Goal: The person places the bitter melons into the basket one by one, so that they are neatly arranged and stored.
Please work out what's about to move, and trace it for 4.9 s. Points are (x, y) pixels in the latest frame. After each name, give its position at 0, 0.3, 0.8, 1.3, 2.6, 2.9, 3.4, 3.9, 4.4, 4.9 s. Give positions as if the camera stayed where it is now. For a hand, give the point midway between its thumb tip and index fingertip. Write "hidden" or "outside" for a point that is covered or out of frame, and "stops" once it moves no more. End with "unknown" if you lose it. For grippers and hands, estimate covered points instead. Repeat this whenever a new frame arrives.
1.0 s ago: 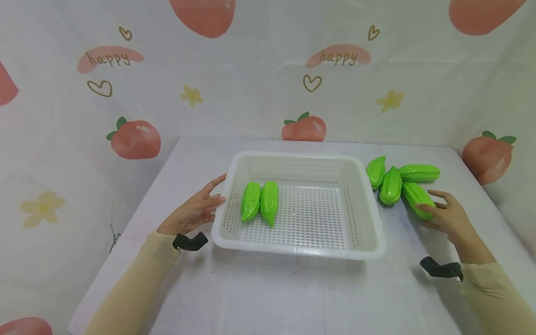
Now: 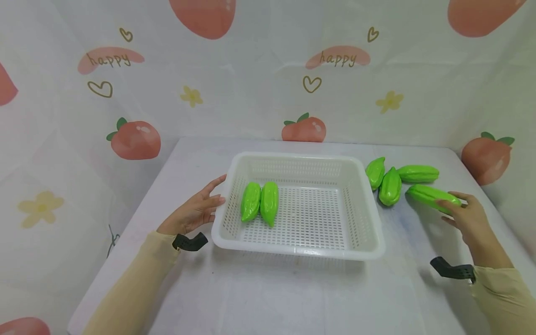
green bitter melon: (434, 197) (439, 194) (436, 184) (423, 165) (311, 160) (299, 175) (294, 191) (290, 202) stops
right hand: (440, 196) (448, 192) (456, 179) (447, 160) (322, 140) (304, 155) (294, 172) (288, 183) (286, 184) (284, 188)

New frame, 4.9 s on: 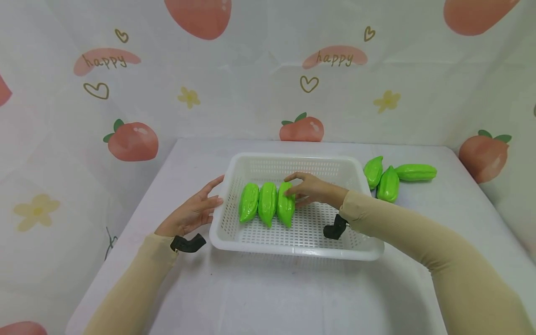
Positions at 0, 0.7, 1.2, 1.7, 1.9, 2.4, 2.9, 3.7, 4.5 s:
right hand: (282, 188) (282, 189) (281, 189) (281, 189) (281, 189) (283, 184) (293, 158) (356, 132) (404, 160)

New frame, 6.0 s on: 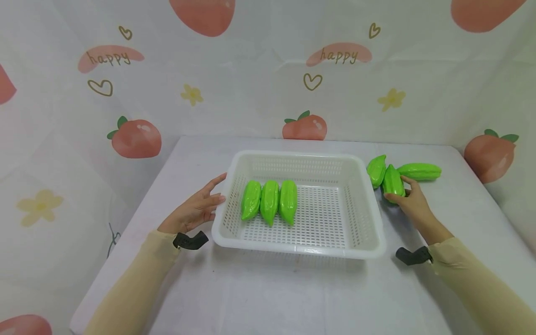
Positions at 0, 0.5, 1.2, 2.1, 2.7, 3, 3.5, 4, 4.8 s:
green bitter melon: (394, 183) (400, 184) (408, 182) (417, 173) (414, 150) (393, 141) (339, 153) (314, 177) (310, 199)
right hand: (396, 184) (406, 186) (421, 181) (435, 167) (439, 142) (414, 129) (351, 134) (317, 158) (306, 181)

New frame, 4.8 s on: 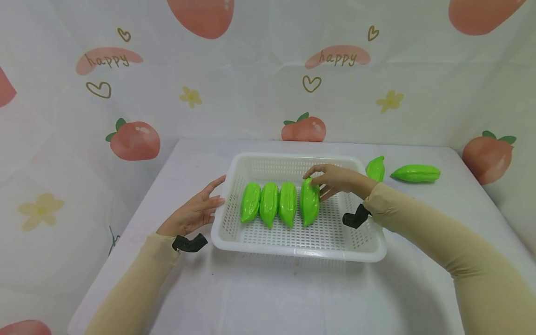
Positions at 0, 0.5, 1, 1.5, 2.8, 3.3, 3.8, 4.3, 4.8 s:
right hand: (306, 183) (304, 188) (303, 191) (302, 191) (301, 192) (301, 192) (301, 192) (306, 184) (319, 161)

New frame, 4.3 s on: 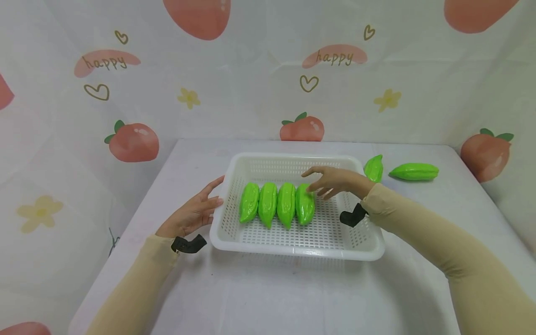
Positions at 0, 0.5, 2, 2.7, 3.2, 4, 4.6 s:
green bitter melon: (415, 171) (415, 171) (415, 171) (413, 172) (410, 171) (409, 171) (412, 160)
right hand: (304, 184) (316, 160) (421, 138) (427, 164) (421, 164) (420, 165) (422, 153)

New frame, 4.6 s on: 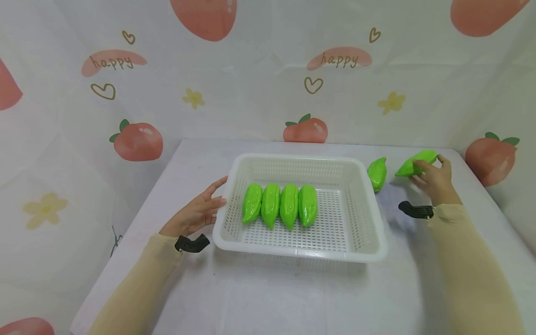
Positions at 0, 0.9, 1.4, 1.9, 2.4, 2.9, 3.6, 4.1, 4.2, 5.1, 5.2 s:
green bitter melon: (416, 163) (403, 151) (381, 159) (358, 173) (342, 182) (331, 189) (322, 198) (326, 202) (326, 202) (328, 209) (328, 209)
right hand: (427, 156) (417, 142) (397, 148) (370, 162) (346, 173) (330, 182) (317, 191) (321, 191) (322, 191) (325, 198) (325, 198)

